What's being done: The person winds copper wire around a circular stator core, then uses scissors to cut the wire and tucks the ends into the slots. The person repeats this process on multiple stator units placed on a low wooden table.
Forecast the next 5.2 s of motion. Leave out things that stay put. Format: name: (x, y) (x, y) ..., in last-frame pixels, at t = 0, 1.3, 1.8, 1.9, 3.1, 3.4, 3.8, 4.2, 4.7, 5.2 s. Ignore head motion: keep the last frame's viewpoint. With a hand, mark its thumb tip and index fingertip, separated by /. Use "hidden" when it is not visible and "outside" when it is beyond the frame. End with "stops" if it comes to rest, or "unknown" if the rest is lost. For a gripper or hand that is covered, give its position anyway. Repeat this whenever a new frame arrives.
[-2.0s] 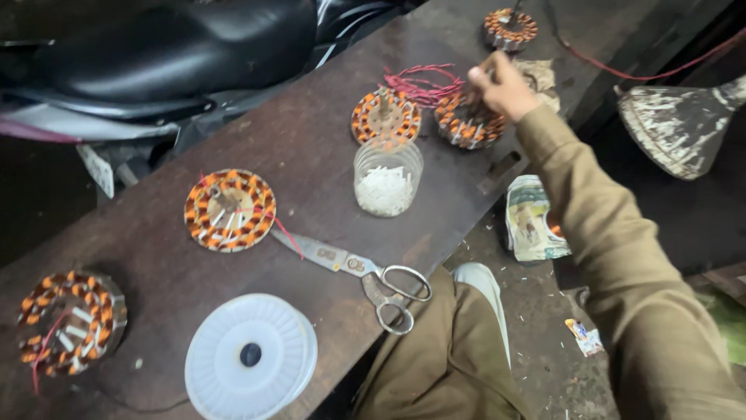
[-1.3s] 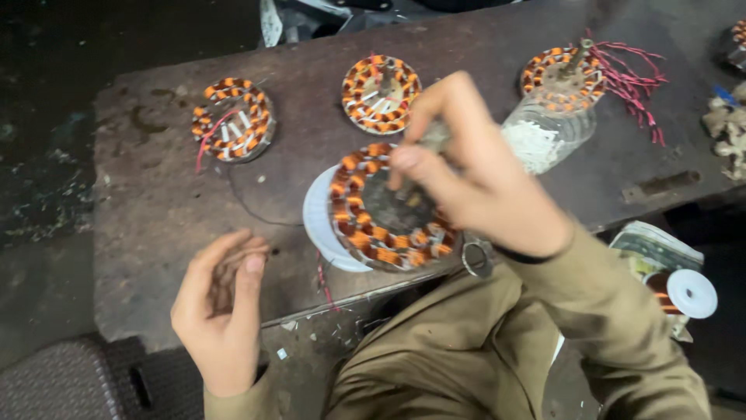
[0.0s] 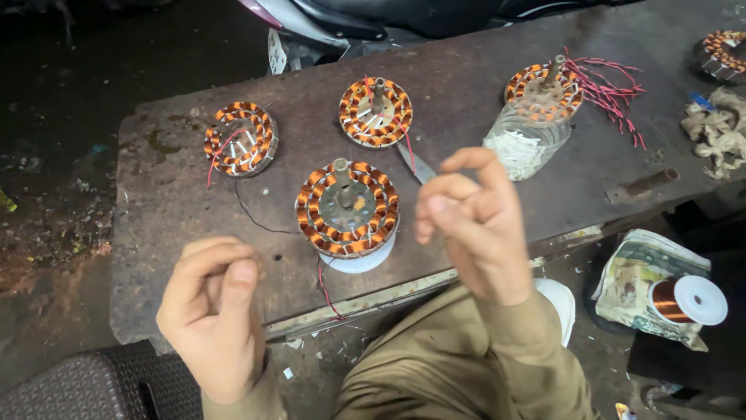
red lead wire: hidden hidden (501, 215) (450, 246) (352, 321) (360, 320) (363, 325) (460, 265) (519, 245) (510, 282)
black lead wire: hidden hidden (498, 209) (447, 239) (345, 311) (354, 311) (350, 304) (270, 311) (245, 283) (258, 236)
left hand: (267, 258)/(256, 240) (301, 244)/(290, 227) (425, 276)/(416, 244) (437, 270)/(425, 240) (341, 319)/(342, 311) (347, 317)/(349, 308) (349, 320)/(347, 313) (213, 331)/(217, 326) (183, 252)/(182, 244) (273, 297)/(270, 289)
right hand: (434, 205)/(448, 165) (624, 107)/(628, 94) (515, 218)/(518, 211) (466, 252)/(468, 242) (361, 337)/(363, 323) (378, 335)/(382, 331) (374, 337)/(370, 338) (482, 260)/(466, 263) (522, 257)/(506, 261) (472, 389)/(457, 385)

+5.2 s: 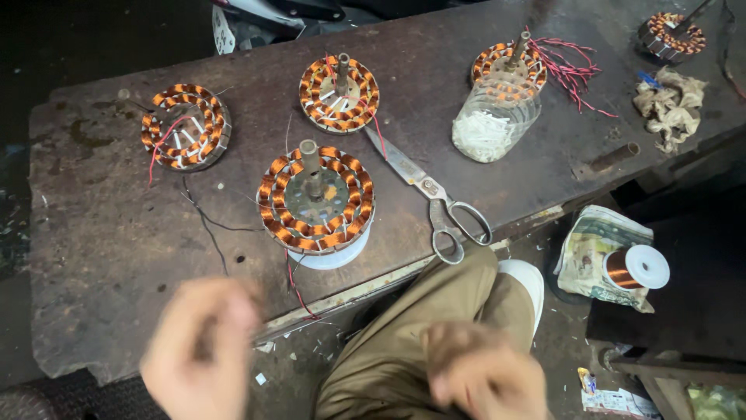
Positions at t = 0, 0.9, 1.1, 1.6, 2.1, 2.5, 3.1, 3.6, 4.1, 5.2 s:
red lead wire: (490, 266) (477, 377) (473, 357) (395, 300) (391, 227) (381, 231) (529, 226) (568, 264) (632, 246) (647, 294)
white insulating sleeve: hidden hidden hidden hidden hidden hidden hidden hidden (561, 44) (520, 227)
left hand: (243, 299)/(238, 290) (408, 343)/(415, 332) (405, 351)/(412, 340) (383, 309)/(383, 293) (337, 227)/(345, 203) (336, 235)/(343, 211) (486, 189)/(489, 179) (493, 110)/(489, 110) (559, 67)/(561, 38) (515, 229)/(512, 219)
right hand: (463, 374)/(447, 372) outside outside (414, 326)/(399, 302) (383, 230)/(381, 225) (361, 220)/(364, 217) (534, 217)/(528, 213) (571, 271)/(566, 264) (636, 252)/(626, 246) outside

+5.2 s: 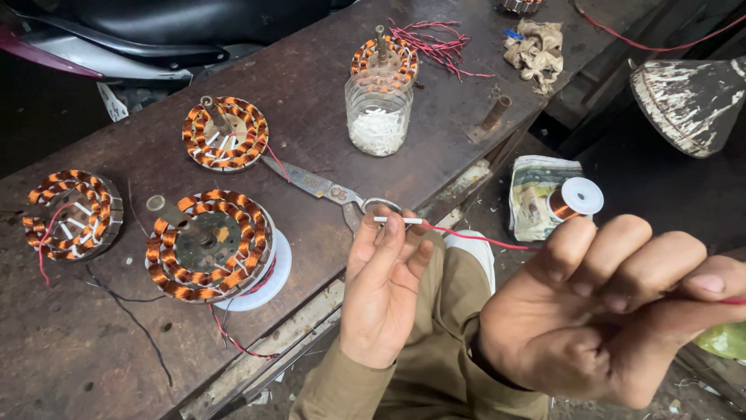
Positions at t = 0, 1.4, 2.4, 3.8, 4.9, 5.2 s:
red lead wire: (507, 245) (502, 239) (486, 255) (405, 256) (358, 237) (362, 296)
white insulating sleeve: (397, 220) (400, 222) (417, 259) hidden hidden hidden
left hand: (392, 225)/(390, 216) (389, 225)/(392, 213) (422, 269)/(406, 250) (394, 282)/(387, 264) (341, 307)/(318, 270) (337, 314)/(339, 301)
right hand: (738, 316)/(667, 297) (648, 301)/(646, 287) (632, 231)/(594, 234) (417, 228)/(414, 231) (373, 229)/(368, 228) (378, 290)/(381, 286)

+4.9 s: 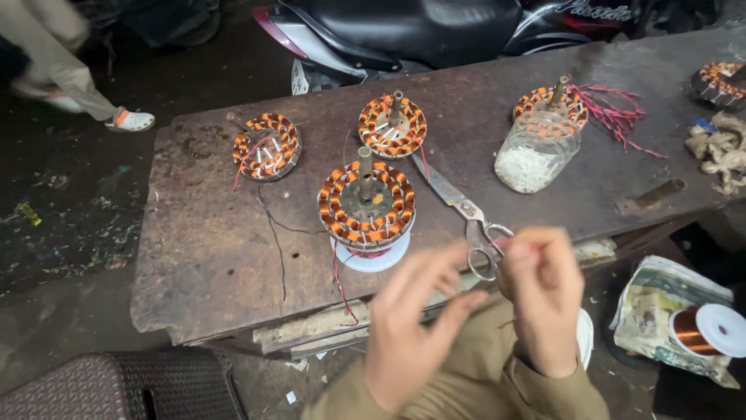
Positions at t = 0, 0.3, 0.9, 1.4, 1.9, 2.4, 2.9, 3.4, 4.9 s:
red lead wire: (501, 249) (478, 302) (440, 316) (473, 296) (406, 253) (406, 248) (390, 245) (387, 247) (400, 241)
left hand: (477, 299)/(473, 260) (458, 306)/(463, 296) (428, 310)/(428, 323) (380, 263)/(377, 252) (372, 258)/(375, 239) (372, 263)/(380, 238) (377, 245)/(368, 241) (371, 246)/(370, 241) (381, 238)/(380, 225)
right hand: (519, 247)/(513, 245) (491, 304)/(493, 302) (460, 329)/(457, 321) (443, 289)/(441, 288) (397, 253)/(398, 247) (394, 250)/(397, 242) (390, 244)/(390, 229) (388, 251)/(390, 241) (386, 254)/(390, 241)

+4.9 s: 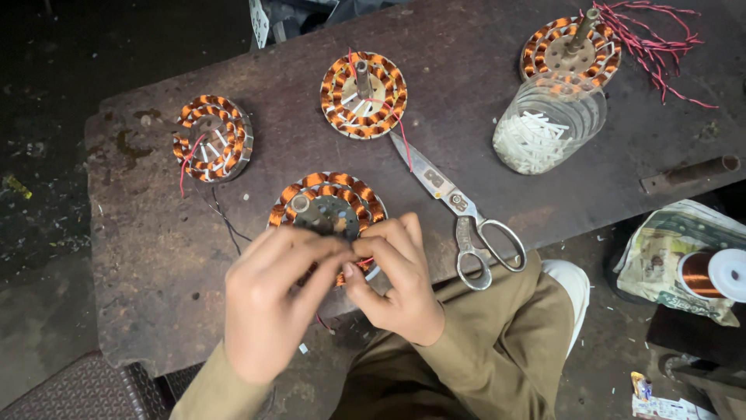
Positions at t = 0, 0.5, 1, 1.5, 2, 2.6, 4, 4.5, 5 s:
red lead wire: (365, 261) (368, 257) (369, 262) (375, 266) (386, 253) (378, 257) (377, 261) (392, 239) (377, 234)
white insulating sleeve: (372, 274) (376, 265) (381, 270) (386, 275) (396, 264) (386, 264) hidden (405, 237) (405, 237)
large metal scissors: (459, 203) (459, 203) (459, 203) (459, 203) (459, 203) (459, 203) (459, 203) (459, 203) (483, 239)
left hand: (337, 267)/(334, 251) (339, 269)/(338, 256) (342, 277)/(336, 256) (338, 292)/(335, 277) (349, 287)/(344, 271) (345, 271)/(339, 258) (343, 273)/(336, 255) (345, 274)/(345, 261) (339, 271)/(331, 258)
right hand: (351, 271)/(355, 257) (356, 269)/(358, 258) (352, 271)/(357, 256) (354, 268)/(357, 256) (362, 263)/(365, 252) (365, 268)/(366, 255) (364, 268)/(366, 260) (433, 238)/(441, 212) (489, 300)/(505, 280)

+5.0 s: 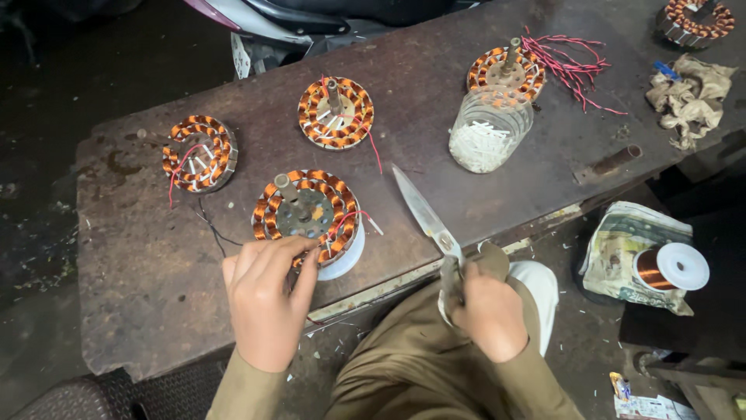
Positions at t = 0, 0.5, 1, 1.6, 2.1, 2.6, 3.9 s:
red lead wire: (347, 217) (338, 218) (341, 218) (344, 218) (343, 220) (344, 216) (364, 222)
white insulating sleeve: (375, 226) (375, 226) (375, 226) (375, 226) (375, 226) (375, 226) (404, 239)
large metal scissors: (446, 243) (386, 336) (395, 320) (398, 321) (398, 316) (437, 263) (420, 193)
left hand: (317, 255)/(310, 243) (312, 264)/(304, 251) (312, 264)/(304, 255) (311, 266)/(305, 259) (313, 268)/(307, 261) (197, 297)/(198, 293) (326, 246)/(319, 239)
right hand: (456, 298)/(469, 278) (417, 404)/(424, 374) (411, 380)/(435, 360) (402, 377)/(437, 354) (398, 364)/(439, 349) (427, 309)/(456, 316) (390, 242)/(389, 226)

